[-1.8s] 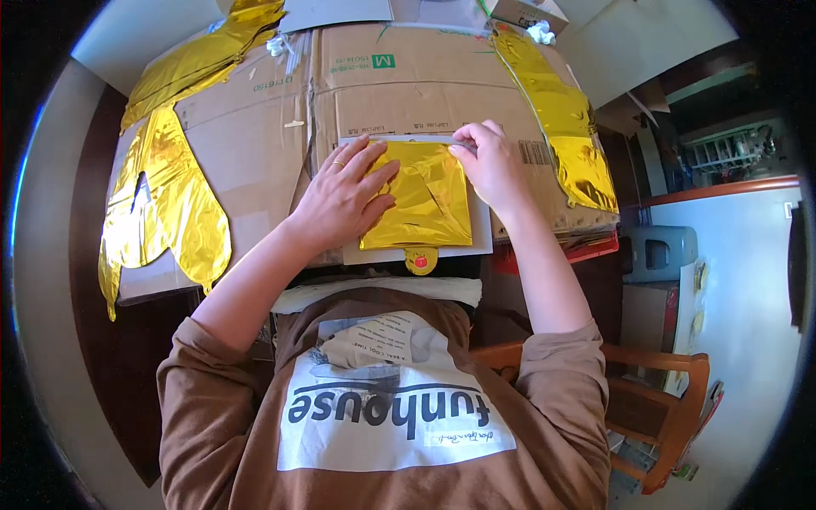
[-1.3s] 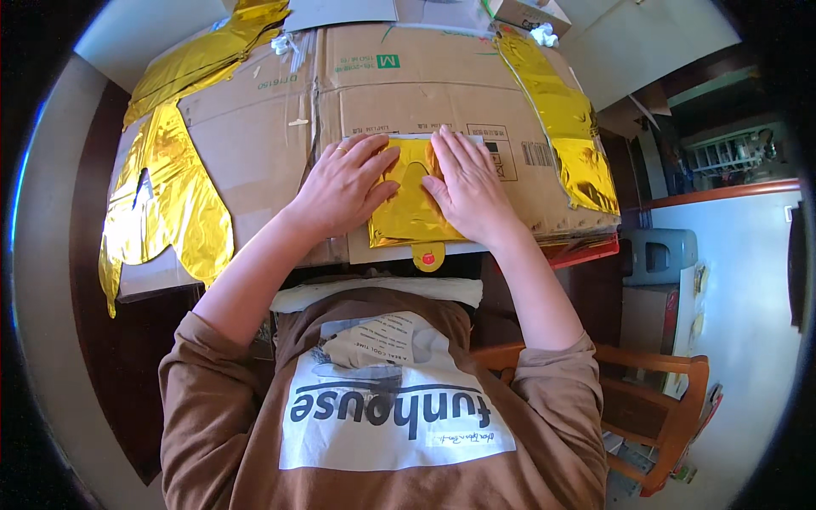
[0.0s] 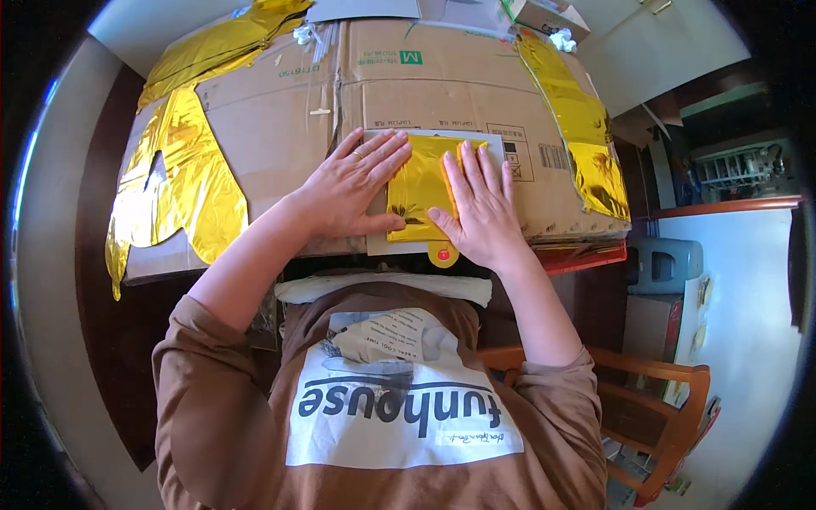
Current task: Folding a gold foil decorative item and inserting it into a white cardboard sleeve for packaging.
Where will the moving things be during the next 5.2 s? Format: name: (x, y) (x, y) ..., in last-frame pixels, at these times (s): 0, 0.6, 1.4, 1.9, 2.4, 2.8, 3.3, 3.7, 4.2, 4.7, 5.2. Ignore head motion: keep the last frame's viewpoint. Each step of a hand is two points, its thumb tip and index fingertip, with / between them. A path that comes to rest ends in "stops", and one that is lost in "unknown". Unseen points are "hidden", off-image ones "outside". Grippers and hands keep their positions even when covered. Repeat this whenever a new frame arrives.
folded gold foil balloon: (431, 189) (439, 188) (412, 188) (428, 181) (435, 182) (435, 180) (438, 174) (434, 168) (433, 158) (439, 187) (441, 177)
small white ribbon roll with clear straw: hidden hidden (300, 37) (358, 78) (479, 199) (477, 195) (484, 195) (455, 252) (453, 225) (451, 205) hidden
left hand: (398, 222)/(407, 143) (398, 223)/(410, 155) (414, 203)/(408, 156) (416, 197)/(413, 147) (395, 212)/(409, 163) (381, 228)/(411, 204) (388, 198)/(411, 182) (392, 176)/(403, 160) (396, 169)/(406, 151) (397, 198)/(406, 180) (401, 195)/(406, 178)
right hand: (430, 210)/(452, 154) (465, 261)/(464, 231) (310, 44)/(315, 42) (365, 81)/(369, 81) (487, 207)/(492, 203) (484, 202)/(491, 200) (494, 205)/(500, 201) (468, 258)/(475, 256) (453, 188)/(451, 178) (461, 264)/(457, 241) (463, 204)/(475, 198)

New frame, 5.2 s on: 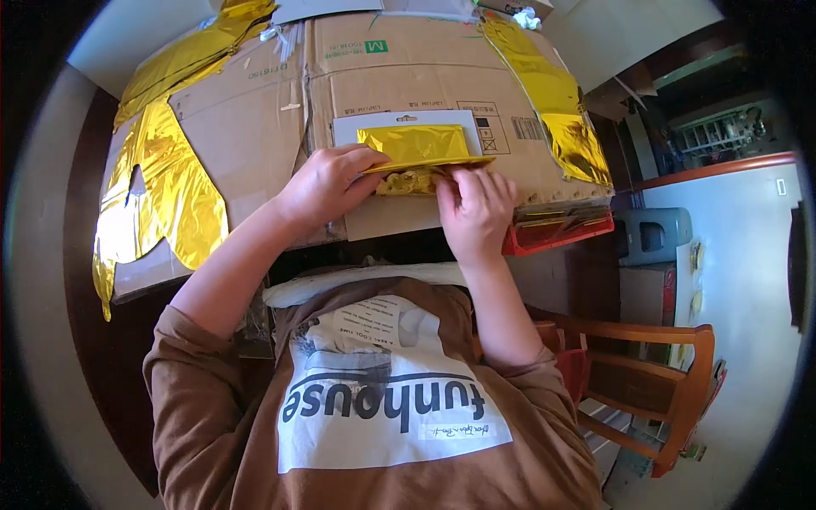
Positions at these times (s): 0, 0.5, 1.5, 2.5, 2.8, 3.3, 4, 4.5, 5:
folded gold foil balloon: (416, 157) (416, 150) (413, 160) (396, 191) (395, 180) (414, 181) (414, 181) (411, 186) (421, 188)
white cardboard backing card: (411, 171) (411, 171) (411, 171) (399, 187) (401, 178) (413, 181) (415, 180) (415, 182) (422, 185)
left hand: (377, 178)/(381, 161) (378, 163)/(376, 150) (371, 205)/(389, 177) (377, 204)/(392, 131) (370, 209)/(381, 119) (384, 201)/(382, 128) (380, 224)/(363, 125) (415, 214)/(389, 130) (414, 228)/(380, 139)
right hand: (441, 182)/(452, 174) (412, 187)/(423, 173) (475, 197)/(475, 162) (409, 196)/(436, 147) (411, 187)/(434, 135) (428, 176)/(430, 122) (440, 166)/(447, 109) (416, 178)/(424, 123) (462, 157)/(460, 102)

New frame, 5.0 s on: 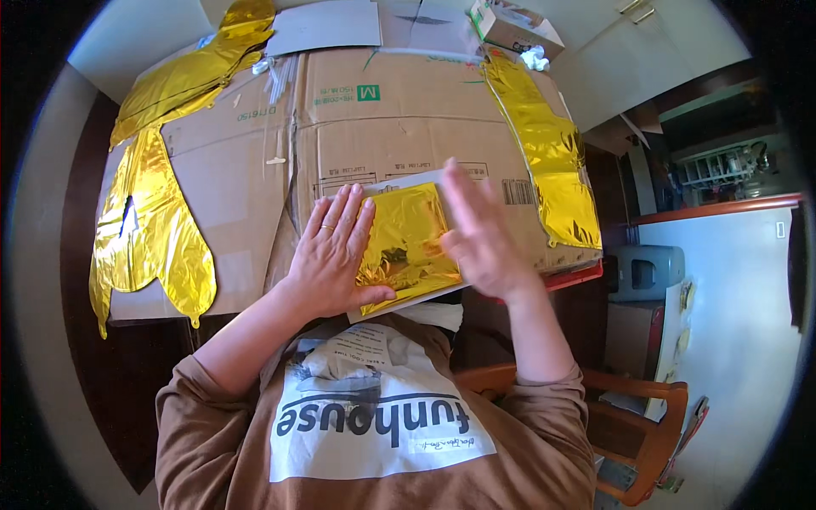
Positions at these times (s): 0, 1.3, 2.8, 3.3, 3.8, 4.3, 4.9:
folded gold foil balloon: (404, 246) (404, 237) (405, 260) (432, 294) (441, 271) (427, 273) (418, 272)
white cardboard backing card: (404, 246) (407, 233) (409, 259) (437, 290) (444, 267) (431, 268) (425, 268)
clear plastic packaging bag: hidden (417, 36) (379, 119) (406, 147) (410, 180) stops
left hand: (392, 293)/(364, 201) (386, 267)/(378, 185) (351, 140)/(346, 134) (368, 176)/(367, 167) (375, 217)/(375, 210) (352, 234)/(358, 227) (333, 221)/(339, 213)
right hand: (441, 237)/(448, 169) (442, 44)/(446, 51) (490, 284)/(513, 269) (459, 322)/(452, 315) (471, 297)/(466, 286) (453, 303)/(449, 289) (438, 308)/(437, 293)

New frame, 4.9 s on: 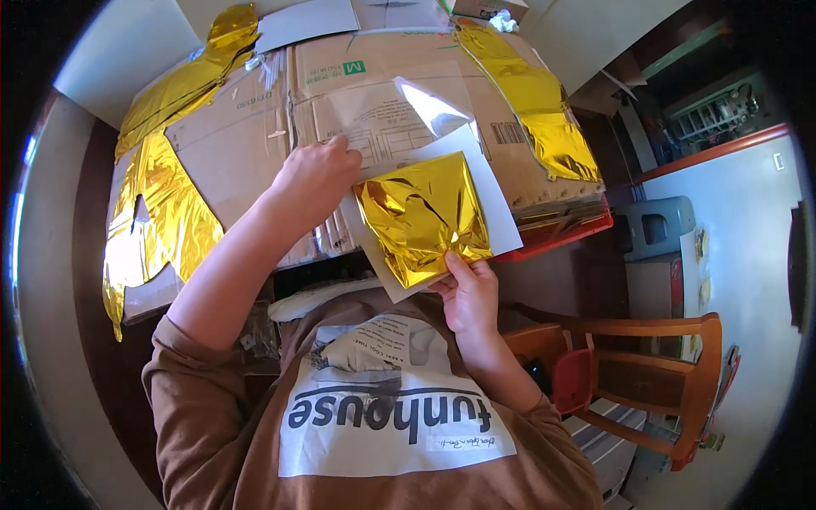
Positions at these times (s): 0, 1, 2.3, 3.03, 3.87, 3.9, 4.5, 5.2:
folded gold foil balloon: (425, 219) (366, 233) (373, 204) (377, 215) (381, 199) (380, 198) (373, 181) (371, 187)
white cardboard backing card: (431, 214) (375, 230) (369, 208) (377, 219) (377, 201) (376, 199) (369, 185) (371, 187)
clear plastic packaging bag: (399, 133) (364, 195) (370, 207) (378, 220) (378, 204) (378, 203) (370, 186) (371, 188)
left hand: (336, 178)/(341, 170) (317, 195)/(327, 195) (328, 288)/(308, 229) (349, 296)/(313, 229) (345, 270)/(308, 210) (344, 270)/(308, 210) (345, 247)/(338, 221) (351, 251)/(346, 244)
right hand: (450, 253)/(447, 240) (401, 278)/(389, 270) (442, 263)/(425, 227) (448, 268)/(441, 263) (443, 248)/(447, 247) (443, 246)/(449, 242) (442, 235)/(450, 221) (373, 281)/(368, 242)

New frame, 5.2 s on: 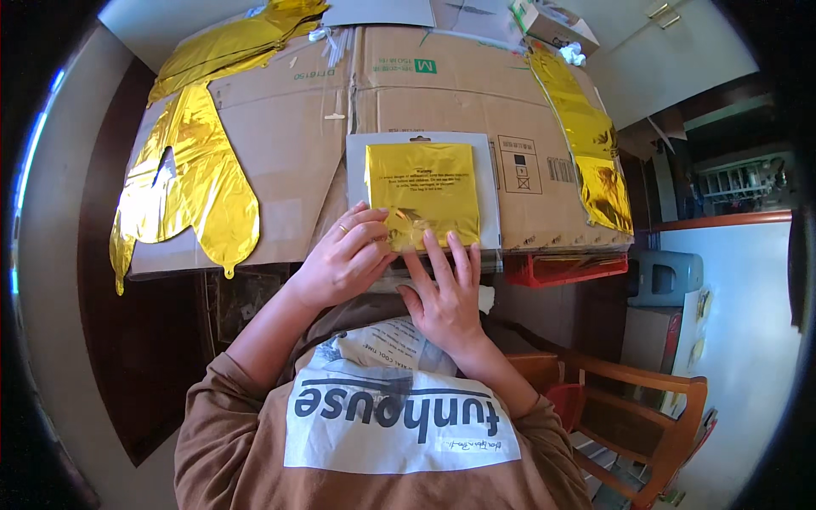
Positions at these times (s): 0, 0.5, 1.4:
left hand: (389, 255)/(387, 248) (387, 259)/(388, 251) (406, 263)/(428, 245)
right hand: (403, 287)/(407, 249) (445, 290)/(450, 271) (484, 256)/(478, 245)

